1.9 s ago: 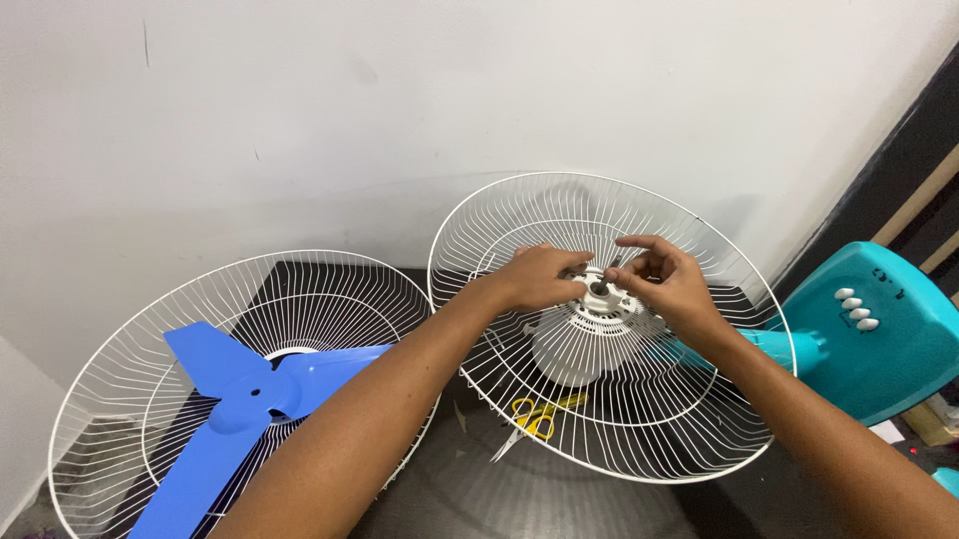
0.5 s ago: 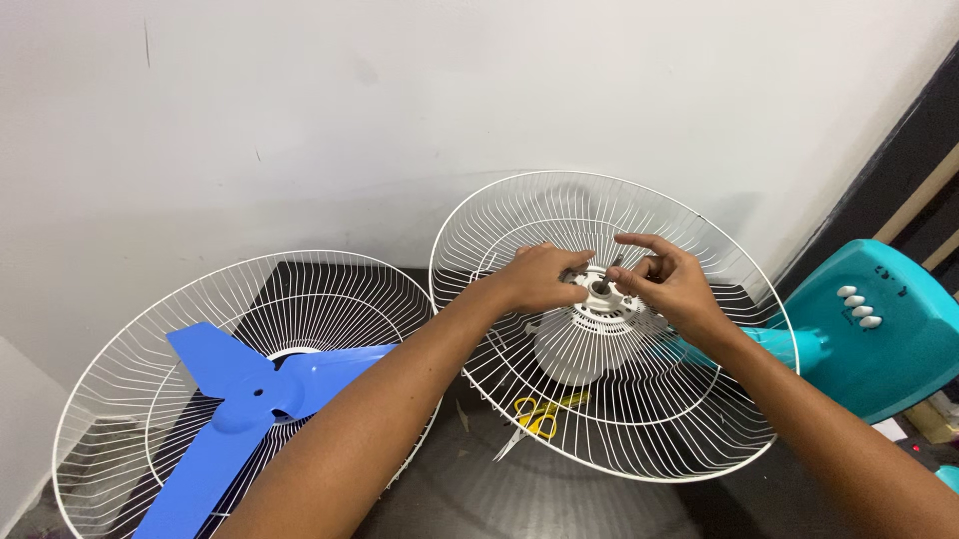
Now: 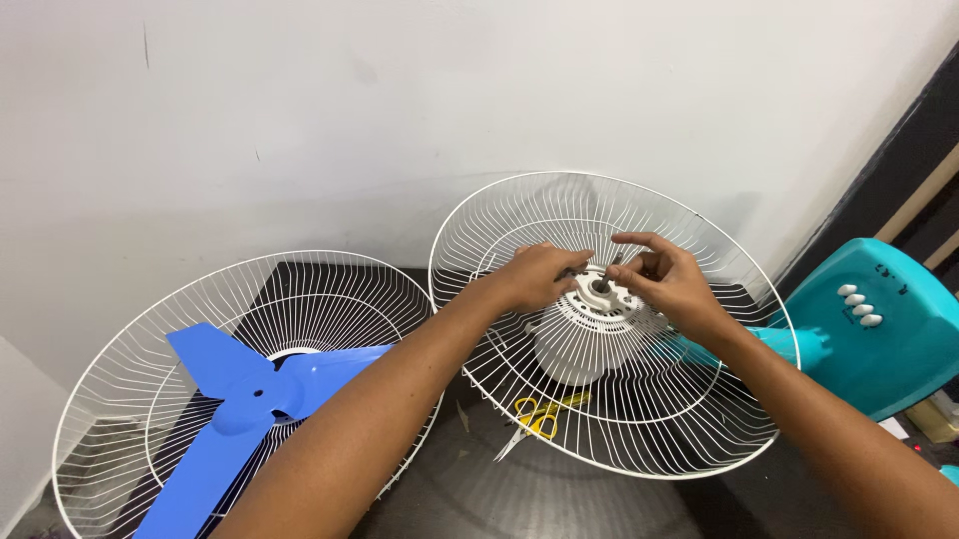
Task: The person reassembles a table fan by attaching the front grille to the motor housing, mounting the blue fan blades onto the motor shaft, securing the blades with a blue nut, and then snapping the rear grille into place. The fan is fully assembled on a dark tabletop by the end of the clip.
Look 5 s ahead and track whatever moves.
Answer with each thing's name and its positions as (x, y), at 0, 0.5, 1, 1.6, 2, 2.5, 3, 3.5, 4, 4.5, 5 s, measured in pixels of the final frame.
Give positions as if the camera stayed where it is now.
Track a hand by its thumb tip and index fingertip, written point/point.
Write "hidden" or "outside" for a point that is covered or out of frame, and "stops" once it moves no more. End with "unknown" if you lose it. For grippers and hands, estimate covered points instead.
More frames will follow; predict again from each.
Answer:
left hand: (580, 288)/(593, 253) (590, 314)/(588, 258) (586, 304)/(593, 251) (580, 295)/(586, 264) (591, 312)/(593, 262) (578, 284)/(597, 258) (603, 318)/(590, 261) (590, 314)/(590, 259) (528, 305)/(519, 272) (267, 421)/(238, 381) (258, 450)/(220, 392)
right hand: (611, 274)/(611, 244) (610, 275)/(610, 240) (611, 274)/(601, 244) (611, 277)/(607, 249) (611, 275)/(608, 235) (610, 276)/(607, 250) (611, 278)/(608, 262) (613, 277)/(610, 262) (614, 305)/(625, 266) (429, 407)/(448, 325) (339, 444)/(348, 373)

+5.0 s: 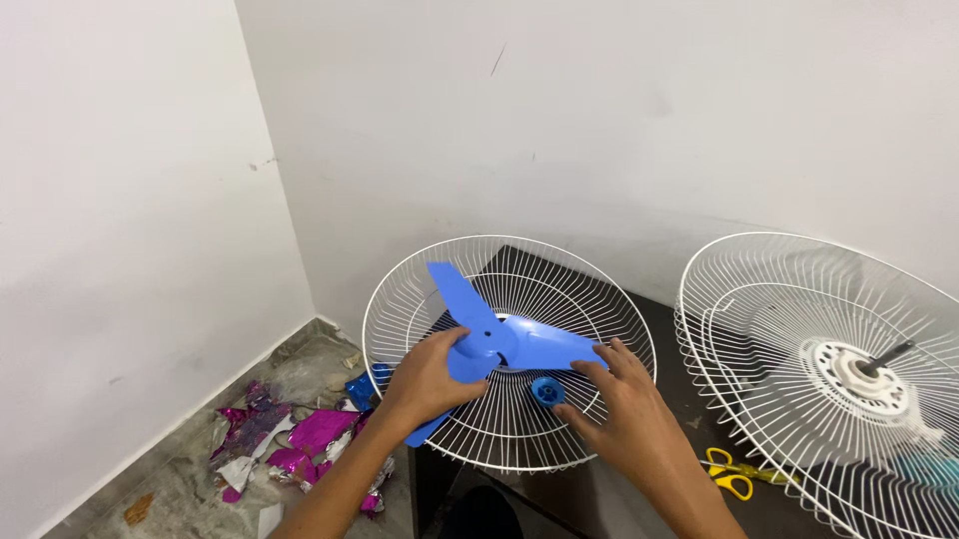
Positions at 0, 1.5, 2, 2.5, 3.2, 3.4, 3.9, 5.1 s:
blue three-blade fan propeller: (487, 334) (773, 276) (927, 339) (909, 334) (869, 353) (871, 356) (871, 349) (882, 366)
blue blade nut: (548, 391) outside outside outside outside outside outside (955, 358)
left hand: (483, 386)/(462, 329) (761, 373)/(737, 276) (907, 411)/(878, 313) (866, 376)/(851, 314) (825, 392)/(826, 336) (821, 394)/(831, 338) (784, 347)/(846, 315) (900, 368)/(888, 361)
right hand: (557, 411)/(575, 356) outside outside outside outside outside outside (920, 365)/(945, 328)

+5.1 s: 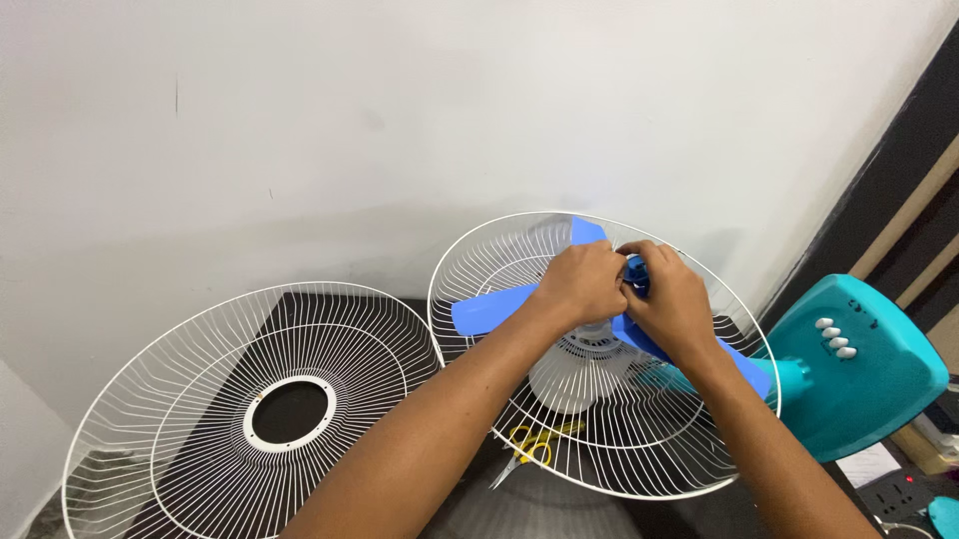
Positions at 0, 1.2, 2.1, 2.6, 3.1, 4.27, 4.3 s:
left hand: (615, 290)/(609, 286) (597, 292)/(613, 273) (595, 291)/(614, 275) (596, 292)/(614, 273) (595, 292)/(613, 272) (595, 293)/(606, 266) (595, 293)/(604, 264)

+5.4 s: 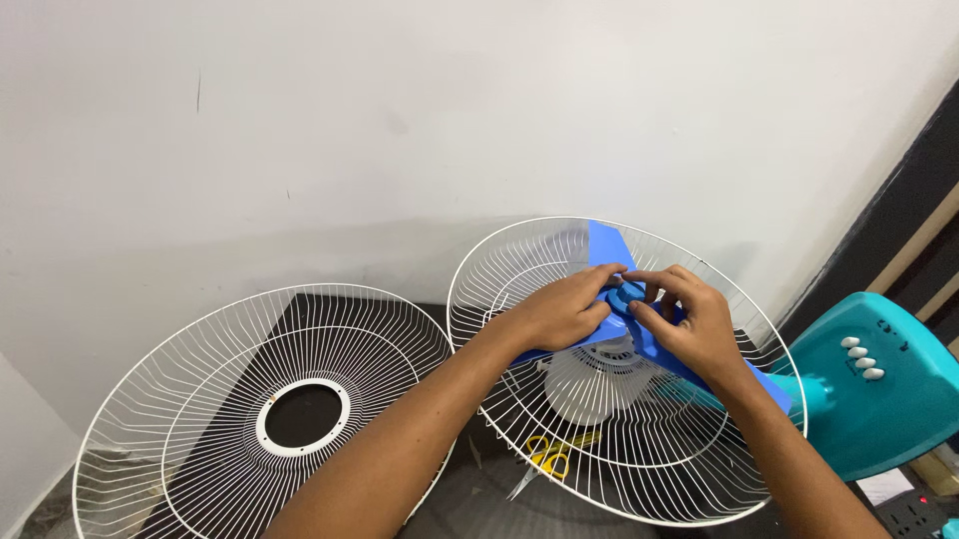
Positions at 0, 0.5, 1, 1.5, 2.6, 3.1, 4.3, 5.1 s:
blue three-blade fan propeller: (622, 307) (620, 306) (625, 309) (625, 349) (598, 335) (596, 326) stops
blue blade nut: (628, 296) (626, 297) (635, 302) (631, 345) (601, 332) (599, 323) (643, 323) (595, 321)
white wire grille with fan motor head: (614, 349) (614, 349) (620, 349) (614, 373) (596, 341) (593, 330) stops
left hand: (605, 304)/(618, 265) (608, 307)/(619, 266) (622, 320)/(594, 249) (609, 336)/(583, 336) (583, 330)/(576, 305) (579, 332)/(580, 310) (584, 345)/(587, 320) (585, 345)/(581, 311)
right hand: (634, 311)/(629, 276) (627, 311)/(630, 282) (627, 314)/(635, 285) (620, 355)/(633, 323) (590, 339)/(604, 314) (588, 331)/(606, 311) (650, 332)/(661, 316) (594, 334)/(600, 315)

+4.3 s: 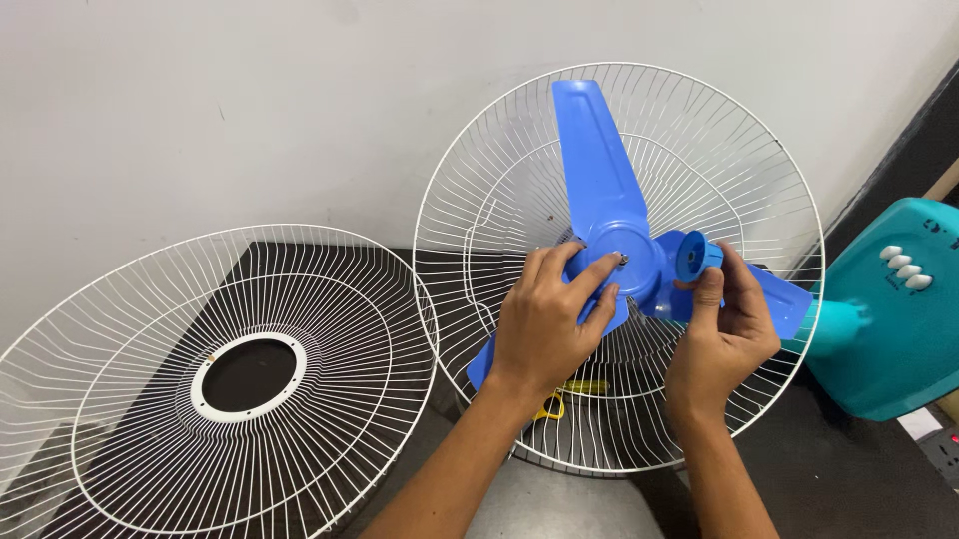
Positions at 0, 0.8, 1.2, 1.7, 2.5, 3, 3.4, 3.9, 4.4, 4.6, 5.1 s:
blue blade nut: (697, 256) (629, 256) stops
left hand: (616, 289)/(619, 254) (617, 290)/(610, 242) (617, 290)/(614, 240) (618, 290)/(617, 236) (618, 290)/(597, 245) (616, 289)/(610, 245) (619, 288)/(617, 237) (615, 290)/(609, 242) (618, 290)/(607, 238) (617, 291)/(606, 247) (615, 290)/(618, 236)
right hand: (708, 267)/(722, 245) (628, 275)/(637, 247) (636, 284)/(688, 235) (629, 294)/(683, 235) (640, 296)/(687, 244) (629, 291)/(676, 240) (633, 293)/(677, 245) (630, 296)/(672, 251) stops

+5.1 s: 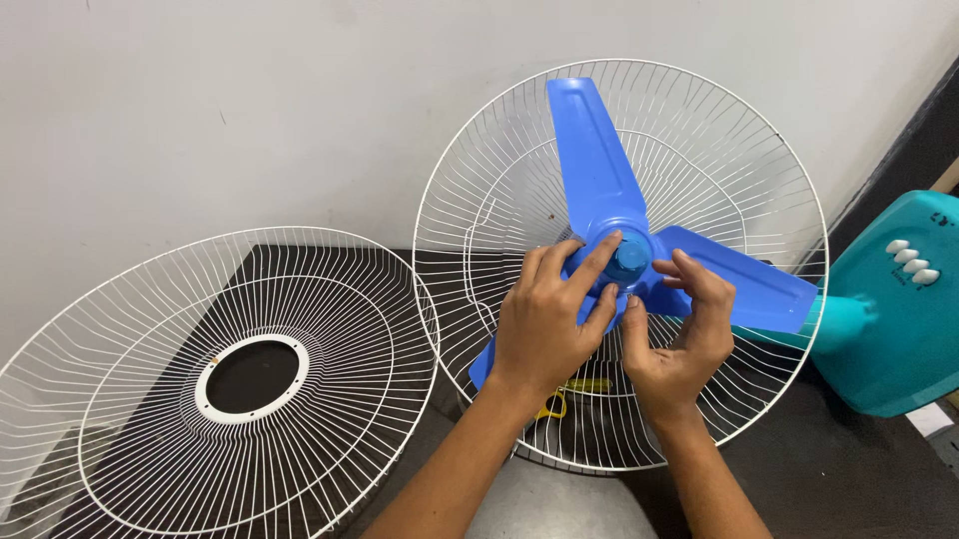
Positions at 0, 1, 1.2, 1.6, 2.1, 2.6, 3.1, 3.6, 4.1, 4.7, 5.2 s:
left hand: (615, 289)/(617, 234) (616, 289)/(610, 243) (617, 290)/(602, 251) (615, 289)/(612, 239) (615, 289)/(599, 252) (617, 289)/(603, 251) (617, 288)/(613, 241) (619, 290)/(616, 237) (621, 291)/(603, 247) (620, 293)/(609, 256) (622, 292)/(619, 237)
right hand: (636, 298)/(679, 252) (634, 296)/(680, 256) (630, 294)/(676, 255) (631, 297)/(674, 267) (636, 297)/(668, 269) (622, 291)/(659, 255) (631, 295)/(664, 263) (628, 297)/(663, 267) (626, 296)/(661, 253) (629, 301)/(671, 254) (638, 302)/(677, 269)

